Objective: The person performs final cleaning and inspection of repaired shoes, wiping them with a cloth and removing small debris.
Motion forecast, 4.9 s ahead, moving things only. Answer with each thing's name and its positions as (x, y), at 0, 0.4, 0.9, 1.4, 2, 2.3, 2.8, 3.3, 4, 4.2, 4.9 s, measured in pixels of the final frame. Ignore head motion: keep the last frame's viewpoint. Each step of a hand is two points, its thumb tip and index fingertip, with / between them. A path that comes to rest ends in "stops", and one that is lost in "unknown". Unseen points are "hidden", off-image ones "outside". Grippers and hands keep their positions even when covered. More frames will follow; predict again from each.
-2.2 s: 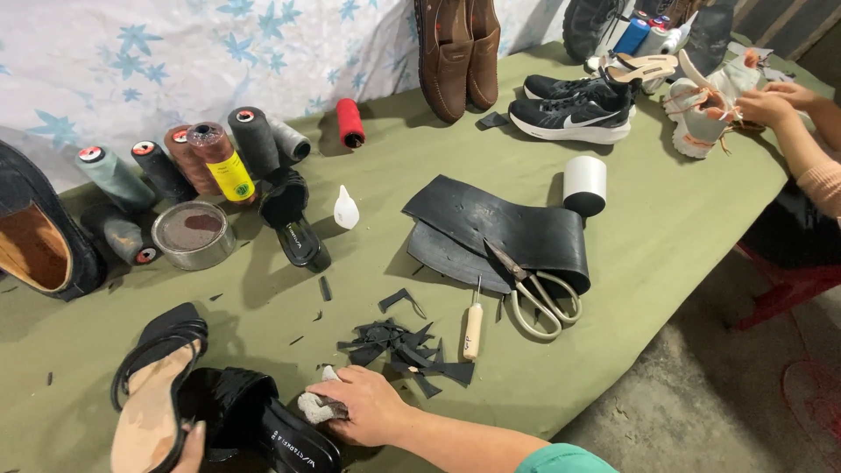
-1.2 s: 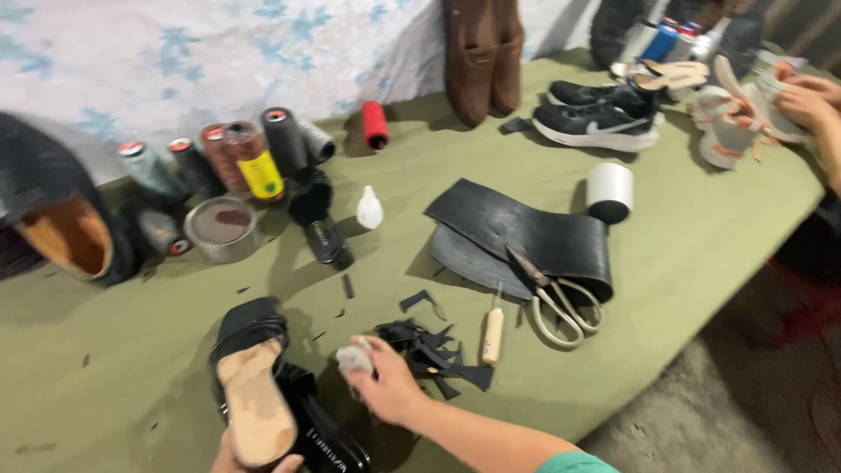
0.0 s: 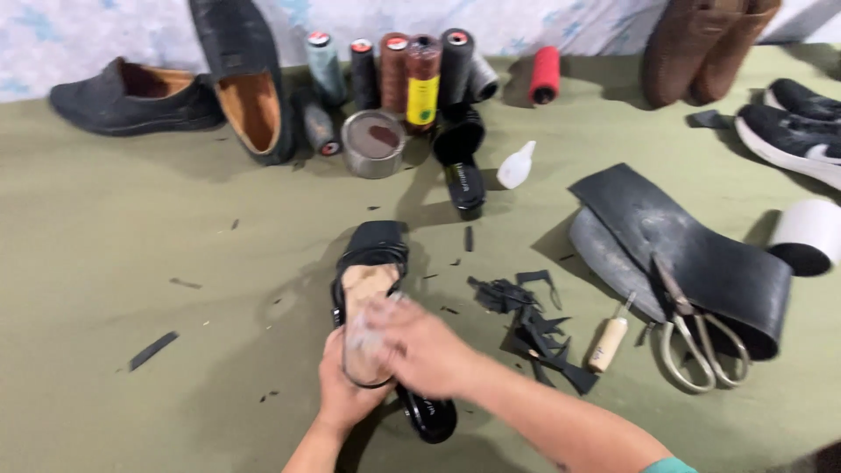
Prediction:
black strappy heeled sandal with tan insole: (371, 300) (361, 301) (366, 299) (368, 295) (359, 295) (300, 277) (299, 285) (320, 249) (314, 234) (303, 242) (277, 248)
glossy black slide sandal: (420, 401) (420, 401) (420, 401) (420, 401) (420, 401) (420, 401) (420, 401) (420, 401) (420, 401) (420, 401) (391, 366)
small grey cloth: (372, 328) (351, 291) (345, 295) (342, 303) (459, 368) (461, 354) (458, 350) (457, 355) (462, 356) (462, 354) hidden
left hand: (396, 373)/(359, 326) (385, 369)/(347, 330) (392, 358)/(356, 327) (391, 366)/(352, 326) (385, 338)/(378, 332) (259, 281)/(296, 264) (278, 300)/(324, 276) (365, 317)/(346, 265) (333, 306)/(315, 270) (331, 314)/(317, 272) (300, 301)/(294, 276)
right hand: (373, 349)/(355, 331) (352, 301)/(342, 290) (348, 293)/(351, 295) (347, 312)/(340, 309) (468, 359)/(447, 347) (467, 358)/(453, 357) (461, 359)/(452, 346) (459, 362)/(452, 350) (454, 367)/(451, 352) (457, 365)/(452, 350) (417, 395)/(416, 343)

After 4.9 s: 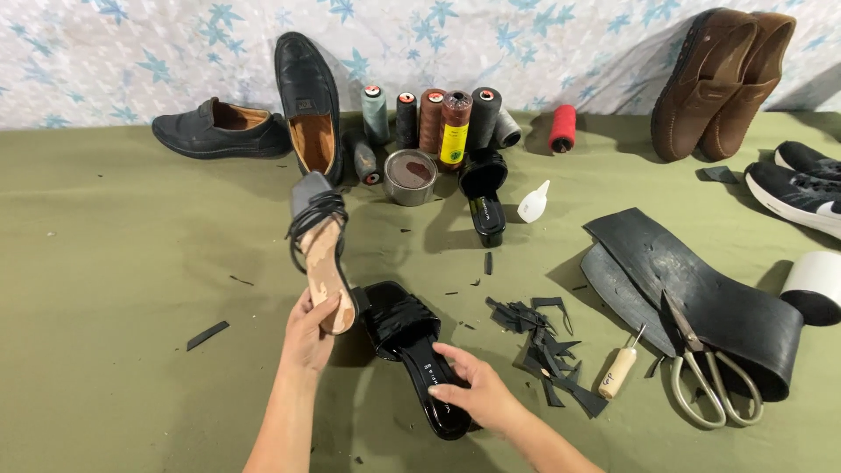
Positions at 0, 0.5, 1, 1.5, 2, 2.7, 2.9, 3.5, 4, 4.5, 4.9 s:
black strappy heeled sandal with tan insole: (323, 252) (363, 288) (401, 313) (339, 266) (319, 262) (288, 238) (287, 208) (279, 206) stops
glossy black slide sandal: (413, 355) (449, 294) (462, 292) (459, 289) (458, 290) (456, 290) (456, 289) (458, 287) (457, 286) (462, 286) (473, 294)
left hand: (338, 298)/(333, 278) (366, 343)/(362, 313) (401, 365)/(398, 340) (313, 288)/(336, 273) (277, 300)/(331, 269) (247, 305)/(298, 266) (264, 233)/(292, 230) (280, 209)/(281, 218) (278, 211)/(250, 218) (419, 276)/(402, 249) (525, 213)/(478, 195)
right hand: (433, 389)/(434, 347) (466, 328)/(467, 300) (481, 328)/(481, 309) (486, 331)/(482, 310) (486, 332)/(483, 312) (487, 332)/(483, 311) (487, 332)/(482, 310) (489, 331)/(485, 314) (487, 331)/(483, 315) (485, 331)/(483, 314) (482, 322)/(480, 315)

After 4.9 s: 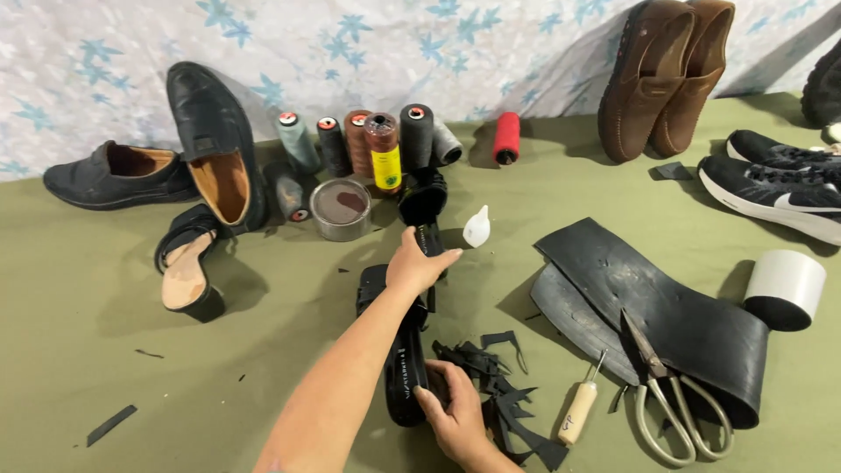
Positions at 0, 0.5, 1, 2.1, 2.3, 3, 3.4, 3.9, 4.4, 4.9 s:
glossy black slide sandal: (403, 352) (403, 348) (401, 347) (402, 351) (401, 347) (399, 345) (396, 343) (394, 343) (394, 343) (380, 355)
glossy black slide sandal: (424, 219) (375, 223) (348, 273) (320, 369) (311, 362) (330, 373) (313, 378) (312, 375) (263, 370) (283, 386)
left hand: (458, 249)/(411, 228) (350, 268)/(375, 262) (291, 380)/(338, 328) (277, 431)/(348, 427) (273, 408)/(338, 383) (323, 388)/(312, 340) (320, 398)/(290, 364) (335, 460)/(323, 431) (253, 421)/(273, 400) (246, 450)/(298, 415)
right hand: (418, 382)/(421, 367) (421, 384)/(425, 371) (421, 384)/(420, 374) (421, 386)/(419, 376) (421, 387)/(419, 373) (422, 387)/(420, 376) (424, 384)/(424, 369) (418, 387)/(420, 368) (420, 392)/(425, 365) (413, 420)/(419, 388)

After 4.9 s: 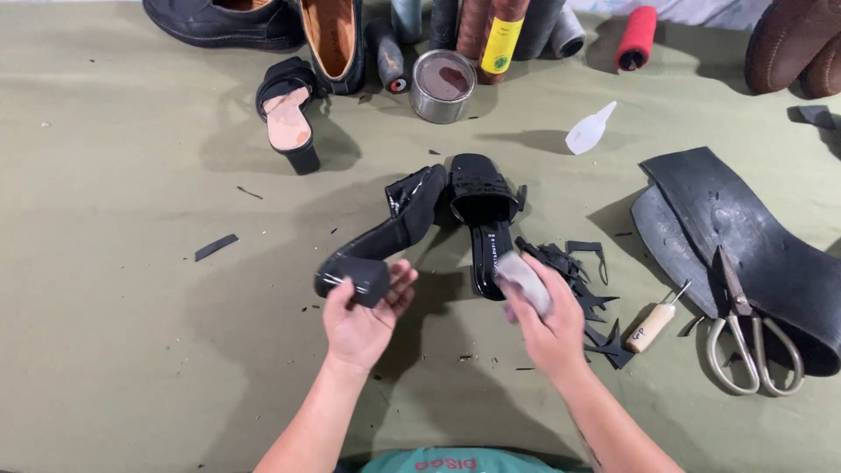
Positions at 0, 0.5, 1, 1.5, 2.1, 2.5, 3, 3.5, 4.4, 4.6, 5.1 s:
glossy black slide sandal: (385, 235) (392, 247) (387, 236) (387, 236) (395, 241) (397, 249) (394, 249) (398, 255) (399, 254) (405, 257) (391, 253)
small grey cloth: (520, 281) (405, 301) (387, 238) (393, 216) (364, 259) (405, 226) (382, 228) (384, 244) (387, 252) (396, 259) (373, 257)
left hand: (350, 281)/(394, 265) (360, 287)/(399, 274) (365, 287)/(417, 315) (394, 304)/(347, 255) (392, 311)/(367, 285) (397, 309)/(368, 286) (386, 312)/(361, 273) (396, 317)/(376, 273) (397, 320)/(374, 286) (399, 323)/(379, 288) (384, 314)/(358, 283)
right hand: (509, 288)/(517, 263) (420, 318)/(406, 284) (416, 268)/(396, 225) (414, 247)/(409, 208) (367, 269)/(365, 261) (427, 255)/(395, 226) (406, 297)/(376, 266) (418, 314)/(378, 270) (409, 324)/(392, 261) (394, 371)/(399, 305) (381, 363)/(378, 297)

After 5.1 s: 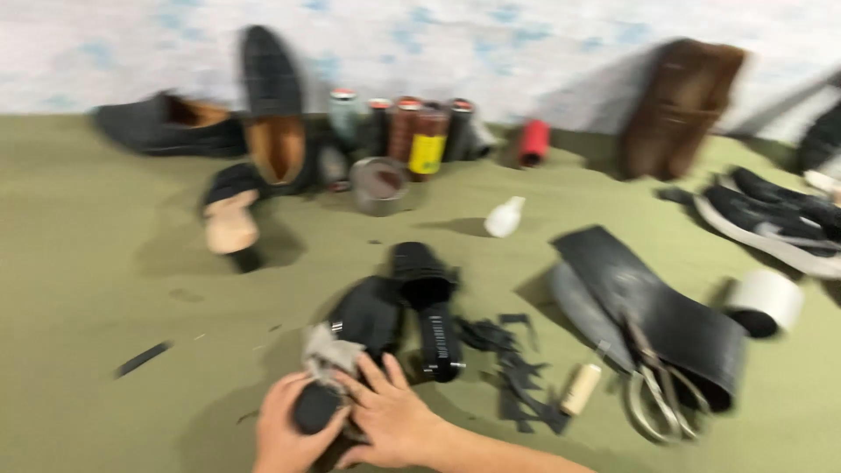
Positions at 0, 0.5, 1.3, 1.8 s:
small grey cloth: (331, 353) (343, 352) (350, 367) (387, 292)
right hand: (340, 468)/(337, 394) (359, 418)/(345, 363) (381, 421)/(363, 407) (372, 350)/(386, 330)

